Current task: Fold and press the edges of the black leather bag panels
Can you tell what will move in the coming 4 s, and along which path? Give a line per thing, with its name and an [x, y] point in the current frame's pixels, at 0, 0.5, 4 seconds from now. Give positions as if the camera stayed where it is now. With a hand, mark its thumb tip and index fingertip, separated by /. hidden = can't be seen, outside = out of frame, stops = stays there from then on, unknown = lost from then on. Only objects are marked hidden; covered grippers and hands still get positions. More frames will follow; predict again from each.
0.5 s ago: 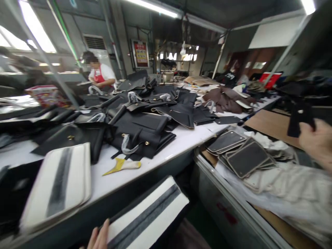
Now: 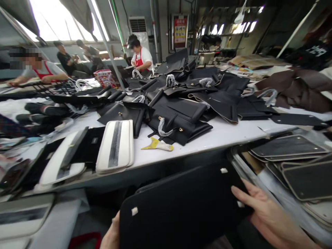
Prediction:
black rounded base panel with four studs: [184, 207] [181, 201] [176, 197]
right hand: [233, 185]/[223, 170] [210, 172]/[208, 163] [204, 169]/[201, 164]

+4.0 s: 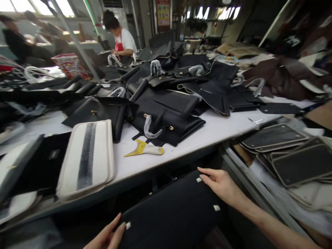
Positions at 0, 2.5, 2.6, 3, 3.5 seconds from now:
black rounded base panel with four studs: [171, 216] [168, 216] [168, 217] [167, 217] [164, 229]
right hand: [202, 176]/[197, 168] [222, 200]/[212, 187] [222, 200]/[212, 187] [220, 200]/[211, 187] [181, 228]/[184, 192]

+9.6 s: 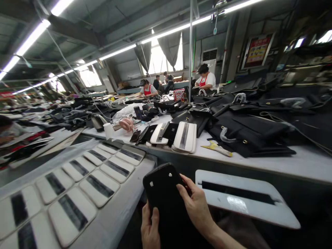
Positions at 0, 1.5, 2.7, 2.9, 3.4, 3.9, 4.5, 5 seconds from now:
black leather bag with white striped bottom: [169, 207] [190, 202] [190, 215] [190, 212] [191, 205] [191, 198] [193, 204] [184, 208]
black rounded base panel with four studs: [169, 207] [192, 205] [191, 215] [189, 211] [181, 211] [179, 208] [188, 214] [184, 211]
right hand: [179, 184]/[177, 175] [207, 205]/[203, 195] [184, 174]/[179, 171] [197, 178]/[194, 174] outside/[212, 245] outside [220, 227]/[213, 209] [188, 181]/[189, 186]

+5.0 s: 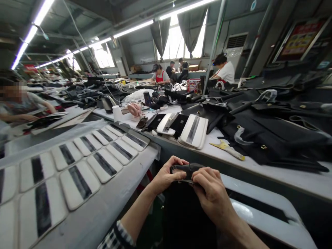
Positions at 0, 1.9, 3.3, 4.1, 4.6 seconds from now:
black leather bag with white striped bottom: [186, 207] [195, 205] [174, 195] [194, 198] [195, 192]
black rounded base panel with four studs: [186, 211] outside [191, 211] [195, 200] [194, 195]
left hand: [186, 173]/[184, 166] [200, 190]/[198, 166] [184, 194]/[178, 178] [180, 186]/[178, 181] [177, 181]/[174, 177]
right hand: [194, 179]/[195, 186] outside [187, 167]/[187, 168] [211, 171]/[211, 169] [209, 183]/[212, 191]

